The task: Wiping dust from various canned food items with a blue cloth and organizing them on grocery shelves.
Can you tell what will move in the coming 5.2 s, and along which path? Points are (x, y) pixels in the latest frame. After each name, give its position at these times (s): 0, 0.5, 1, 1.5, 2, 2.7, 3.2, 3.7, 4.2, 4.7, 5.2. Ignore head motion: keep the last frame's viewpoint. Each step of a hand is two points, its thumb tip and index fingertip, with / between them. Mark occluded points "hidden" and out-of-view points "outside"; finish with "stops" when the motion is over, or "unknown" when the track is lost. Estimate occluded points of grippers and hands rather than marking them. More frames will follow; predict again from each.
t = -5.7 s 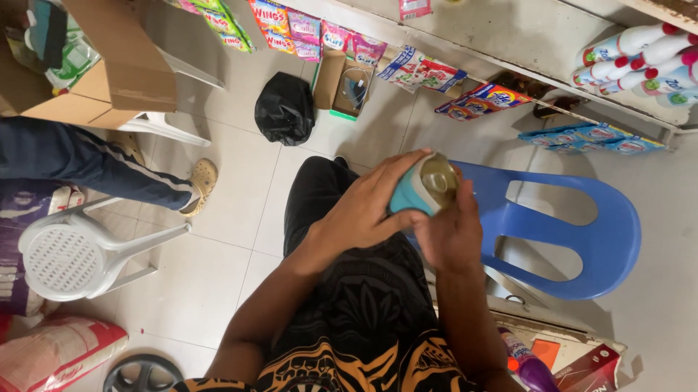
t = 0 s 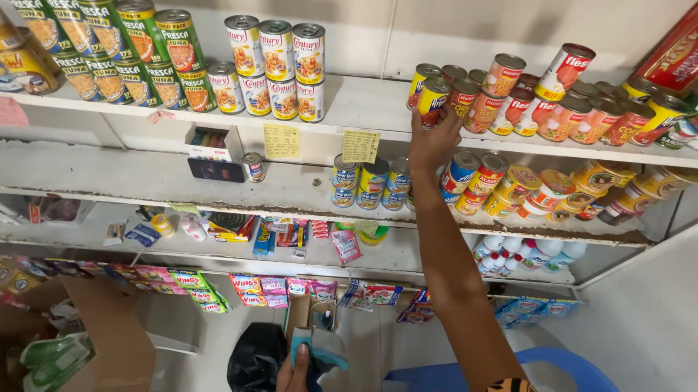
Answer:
blue and grey cloth: (316, 351) (307, 362) (315, 379) (352, 390) outside outside outside outside outside (359, 390) outside
small yellow and red can: (433, 100) (440, 118) hidden hidden hidden hidden hidden hidden hidden hidden hidden
left hand: (300, 353)/(314, 347) (280, 355)/(300, 352) (287, 387)/(314, 372) outside outside outside outside outside outside outside/(346, 385) outside
right hand: (415, 112)/(444, 105) (380, 205)/(391, 200) (322, 368)/(330, 335) (360, 388)/(369, 354) outside outside outside outside outside outside outside

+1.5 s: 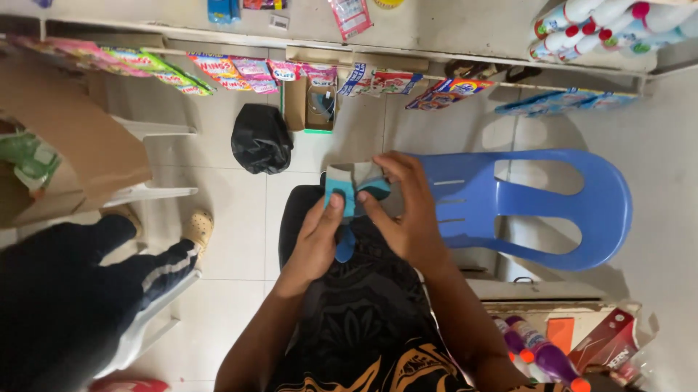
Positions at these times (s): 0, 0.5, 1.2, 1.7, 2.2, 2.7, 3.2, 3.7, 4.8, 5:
blue and grey cloth: (351, 196) (365, 219) (420, 289) (440, 279) (429, 257) (427, 261) (364, 191) (281, 221) (329, 200) (331, 217)
red and blue Alaska milk can: hidden hidden (523, 351) (523, 351) (510, 365) outside (485, 336) (309, 291) (353, 269) (361, 263)
left hand: (336, 198)/(365, 202) (352, 213)/(361, 210) (427, 285)/(421, 291) (444, 280)/(442, 272) (428, 250)/(429, 247) (427, 245)/(429, 251) (348, 204)/(351, 186) (261, 254)/(291, 205) (327, 207)/(343, 182) (319, 229)/(343, 195)
right hand: (361, 194)/(374, 157) (382, 227)/(395, 205) (440, 278)/(453, 277) (482, 311)/(495, 317) (490, 336)/(517, 367) (489, 361)/outside (403, 265)/(458, 264) (298, 265)/(342, 211) (340, 246)/(388, 206) (346, 238)/(388, 196)

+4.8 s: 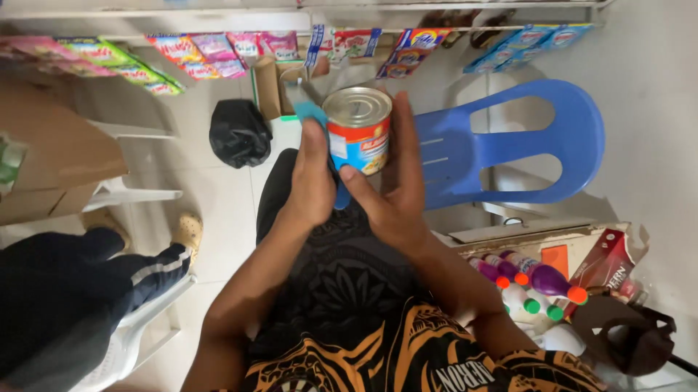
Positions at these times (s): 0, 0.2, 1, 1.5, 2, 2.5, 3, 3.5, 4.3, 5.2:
blue and grey cloth: (315, 118) (319, 136) (340, 93) (311, 64) (303, 78) (274, 86) (290, 94) (292, 94) (280, 89) (298, 88)
red and blue Alaska milk can: (359, 131) (375, 98) outside outside outside outside outside outside outside outside
left hand: (311, 121)/(333, 94) (304, 156)/(333, 103) (337, 81)/(342, 56) (310, 39)/(320, 23) (295, 50)/(293, 29) (267, 61)/(283, 41) (290, 87)/(304, 63) (297, 93)/(306, 65) (263, 86)/(280, 41) (261, 90)/(273, 46)
right hand: (338, 174)/(403, 98) (346, 165)/(400, 90) (345, 109)/(393, 45) (324, 93)/(366, 24) (323, 111)/(347, 47) (302, 130)/(329, 54) (302, 123)/(330, 32) (299, 120)/(340, 35) (296, 146)/(321, 52) (311, 124)/(368, 30)

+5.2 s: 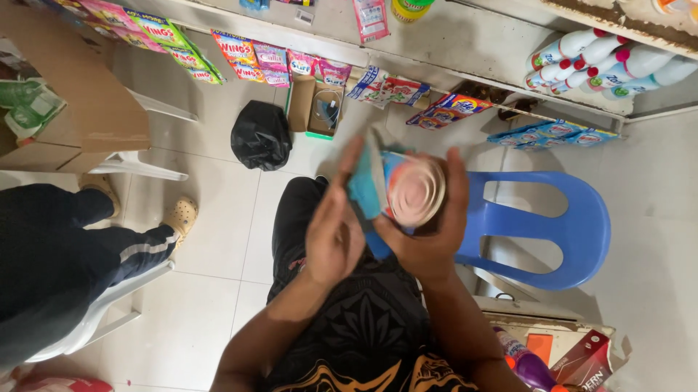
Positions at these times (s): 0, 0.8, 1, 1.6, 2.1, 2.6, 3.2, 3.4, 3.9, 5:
blue and grey cloth: (368, 187) (388, 207) (389, 195) (377, 165) (400, 180) (401, 174) (411, 186) (398, 175) (393, 192) (379, 204)
red and blue Alaska milk can: (411, 191) (436, 172) (420, 179) (405, 196) (407, 216) (384, 211) (388, 216) (389, 210) (422, 174) (409, 180)
left hand: (335, 186)/(351, 137) (358, 197)/(385, 169) (374, 194)/(392, 154) (406, 227)/(410, 173) (395, 257)/(413, 175) (361, 233)/(405, 173) (378, 240)/(405, 196) (370, 231)/(395, 187) (382, 204)/(390, 161) (390, 207)/(376, 151)
right hand: (369, 219)/(451, 156) (398, 193)/(460, 143) (390, 195)/(435, 146) (362, 210)/(395, 159) (365, 231)/(405, 183) (358, 235)/(390, 188) (363, 228)/(386, 191) (365, 227)/(394, 183) (390, 201)/(436, 153) (393, 209)/(417, 153)

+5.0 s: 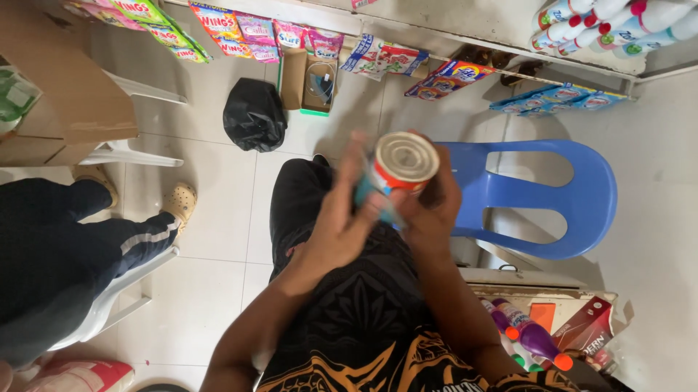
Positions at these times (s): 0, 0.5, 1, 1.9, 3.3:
blue and grey cloth: (371, 194) (341, 215) (344, 187) (350, 219) (324, 209)
red and blue Alaska milk can: (402, 167) (367, 192) (371, 180) (372, 189) (367, 201)
left hand: (383, 196)/(366, 137) (401, 235)/(369, 154) (375, 205)/(355, 154) (374, 223)/(372, 133) (334, 158)/(355, 142)
right hand: (385, 198)/(411, 137) (401, 210)/(389, 146) (347, 211)/(381, 151) (376, 224)/(388, 158) (372, 228)/(377, 173)

